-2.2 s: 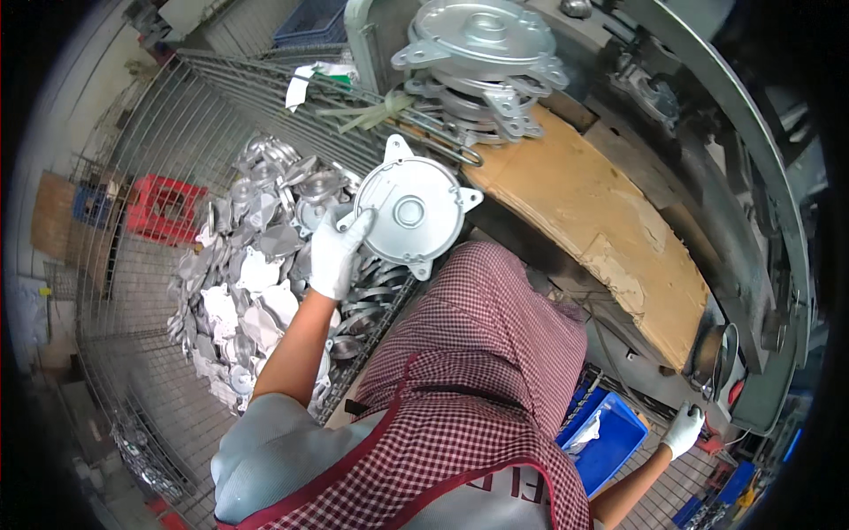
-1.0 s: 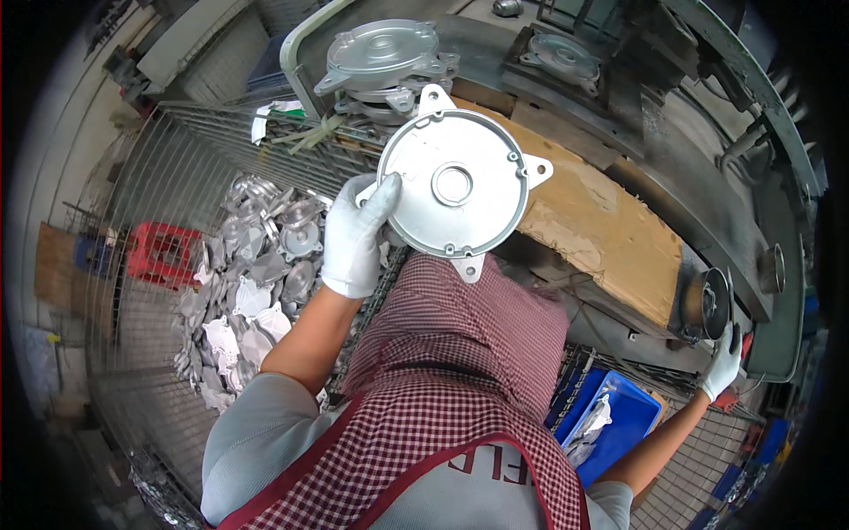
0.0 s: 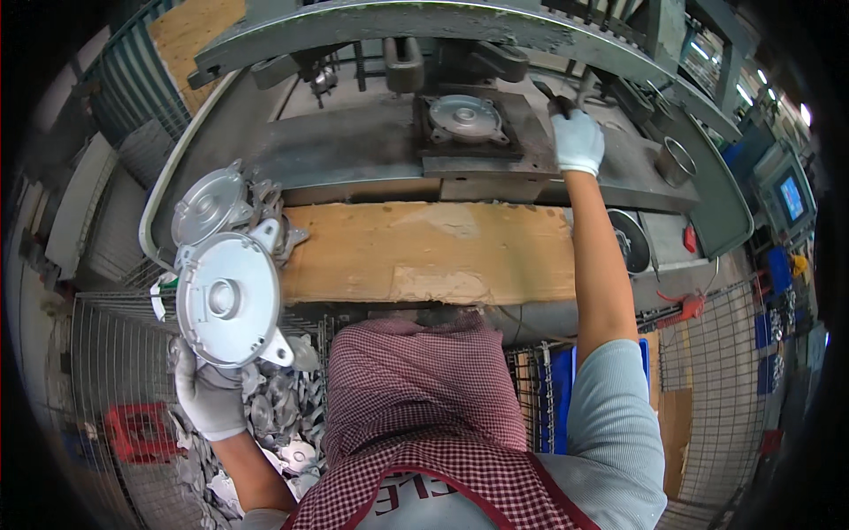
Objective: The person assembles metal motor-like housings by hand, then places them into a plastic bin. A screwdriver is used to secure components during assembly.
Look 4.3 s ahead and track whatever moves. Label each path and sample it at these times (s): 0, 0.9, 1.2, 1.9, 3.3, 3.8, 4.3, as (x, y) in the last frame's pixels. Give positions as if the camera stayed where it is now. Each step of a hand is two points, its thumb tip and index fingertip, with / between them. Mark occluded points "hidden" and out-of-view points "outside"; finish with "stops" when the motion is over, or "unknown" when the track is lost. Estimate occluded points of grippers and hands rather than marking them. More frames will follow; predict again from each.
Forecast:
round metal housing with four lugs: (227, 298) (236, 273) (194, 242) (201, 210) stops
round metal housing with four lugs: hidden hidden hidden hidden (292, 355) (356, 333) (359, 325)
dark-handled brush: (554, 101) (622, 234) (618, 250) stops
left hand: (180, 350)/(194, 318) (266, 346)/(236, 296) (218, 303)/(196, 262) (286, 336)/(298, 343) (273, 388)/(252, 371) (302, 347)/(276, 303) (302, 336)/(279, 290)
right hand: (554, 106)/(562, 105) (640, 244)/(648, 234) (650, 274)/(665, 272) (633, 289)/(651, 284) (636, 297)/(644, 308) (625, 287)/(637, 297) (641, 279)/(649, 284)

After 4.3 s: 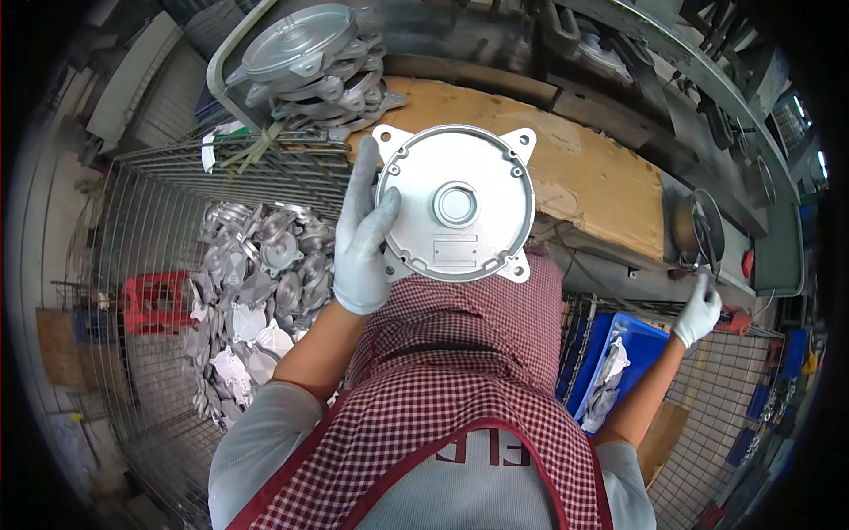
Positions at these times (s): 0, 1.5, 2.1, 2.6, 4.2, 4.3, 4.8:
round metal housing with four lugs: (455, 204) (260, 41) (302, 15) stops
dark-handled brush: (704, 244) (725, 184) (724, 109) outside (627, 140) (707, 225) (704, 239)
left hand: (399, 192)/(375, 141) (203, 49)/(214, 36) (393, 145)/(396, 116) (459, 137)/(449, 135) (446, 131)/(438, 127) (454, 131)/(447, 125) (453, 129)/(446, 122)
right hand: (707, 280)/(709, 289) (722, 207)/(728, 203) (729, 127)/(733, 131) outside (630, 158)/(637, 153) (708, 236)/(714, 236) (726, 277)/(733, 282)

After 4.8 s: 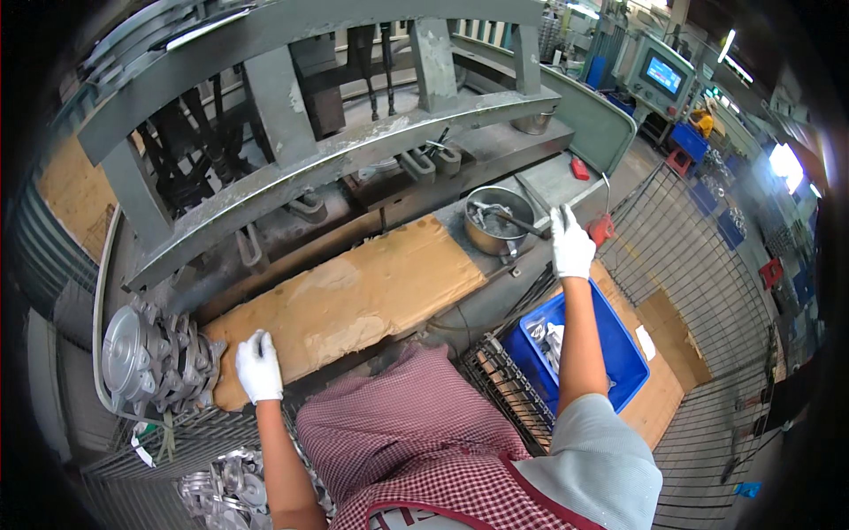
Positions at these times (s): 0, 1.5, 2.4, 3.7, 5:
round metal housing with four lugs: (123, 347) (123, 347) (123, 347) (123, 347) (117, 364)
round metal housing with four lugs: (377, 170) (377, 170) (377, 170) (377, 170) (304, 311)
red air blow gun: (601, 231) (601, 231) (578, 221) (457, 149) (598, 232)
left hand: (265, 338)/(259, 335) (247, 329)/(241, 329) (256, 330)/(252, 330) (255, 332)/(252, 330) (150, 401)/(130, 387)
right hand: (548, 218)/(561, 208) (536, 229)/(537, 235) (553, 226)/(559, 213) (452, 171)/(466, 163) (336, 347)/(342, 333)

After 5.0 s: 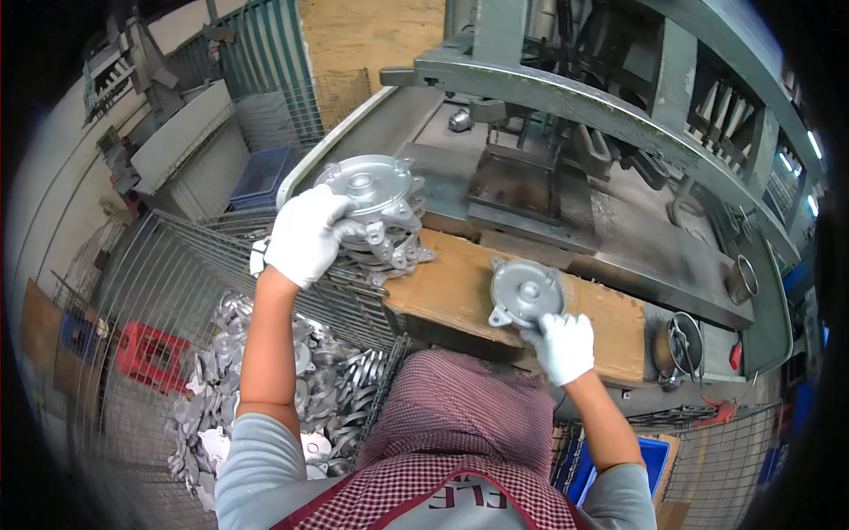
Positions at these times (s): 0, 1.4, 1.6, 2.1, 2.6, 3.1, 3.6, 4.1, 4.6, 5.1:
round metal housing with four lugs: (366, 184) (516, 181) stops
round metal housing with four lugs: (528, 291) (538, 320) (533, 316) (533, 316) (536, 316) (538, 315) (538, 316) (534, 328) (550, 367) (593, 442)
red air blow gun: (723, 412) (723, 412) (722, 408) (734, 372) (562, 353) (585, 375) (604, 325) (683, 385) (721, 411) (721, 411)
left hand: (356, 235)/(349, 209) (526, 275)/(523, 246) (507, 330)/(500, 286) (507, 352)/(507, 298) (512, 350)/(510, 289) (513, 349)/(512, 292) (509, 347)/(511, 297) (510, 363)/(503, 334) (512, 402)/(515, 372) (535, 443)/(565, 400)
right hand: (527, 336)/(542, 331) (712, 410)/(715, 421) (726, 394)/(725, 405) (725, 370)/(728, 365) (549, 366)/(572, 366) (570, 390)/(596, 386) (590, 337)/(608, 344) (663, 389)/(674, 382) (716, 416)/(718, 435) (594, 448)/(596, 435)

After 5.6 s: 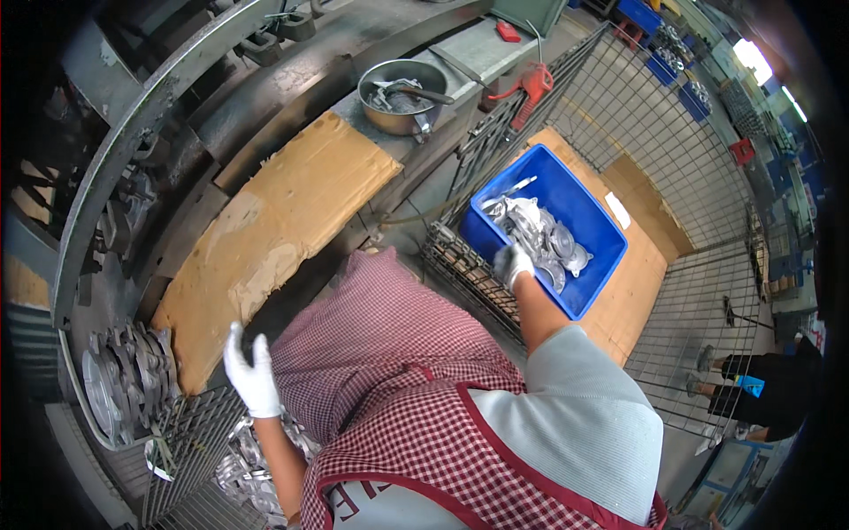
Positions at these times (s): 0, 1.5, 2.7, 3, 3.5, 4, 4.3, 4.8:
dark-handled brush: (422, 93) (394, 87) (414, 90) (405, 99) stops
left hand: (259, 340)/(234, 325) (205, 309)/(201, 311) (202, 311)/(198, 312) (213, 325)/(205, 323) (345, 452)/(347, 455) (342, 453)/(323, 461) (311, 450)/(312, 461) (317, 441)/(315, 441)
right hand: (512, 242)/(501, 248) (405, 99)/(408, 82) (418, 85)/(435, 83) (424, 104)/(445, 81) (455, 122)/(472, 99) (466, 106)/(480, 87) (468, 113)/(476, 90) (486, 116)/(499, 103)

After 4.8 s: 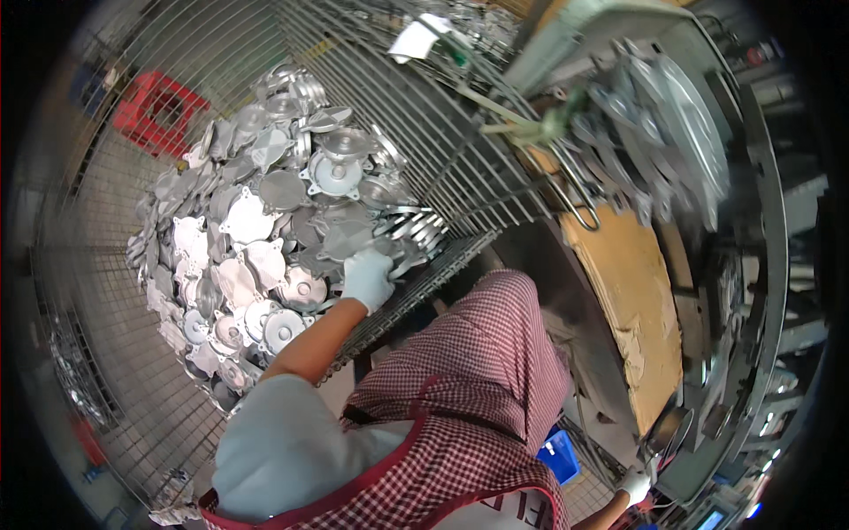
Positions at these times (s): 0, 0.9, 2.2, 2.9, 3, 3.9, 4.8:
nested pair of round metal housings: (353, 242) (630, 426) (608, 416) outside outside hidden hidden
dark-handled brush: (672, 434) (672, 434) (672, 434) (672, 434) (672, 434) (672, 434) (752, 383)
left hand: (387, 278)/(385, 273) (608, 389)/(613, 368) (560, 352)/(559, 338) outside outside (626, 282)/(642, 269) (619, 252)/(615, 238)
right hand: (635, 468)/(637, 475) (630, 422)/(634, 390) (618, 395)/(605, 367) (567, 404)/(560, 399) (579, 405)/(569, 400) (666, 451)/(672, 463) (747, 393)/(745, 393)

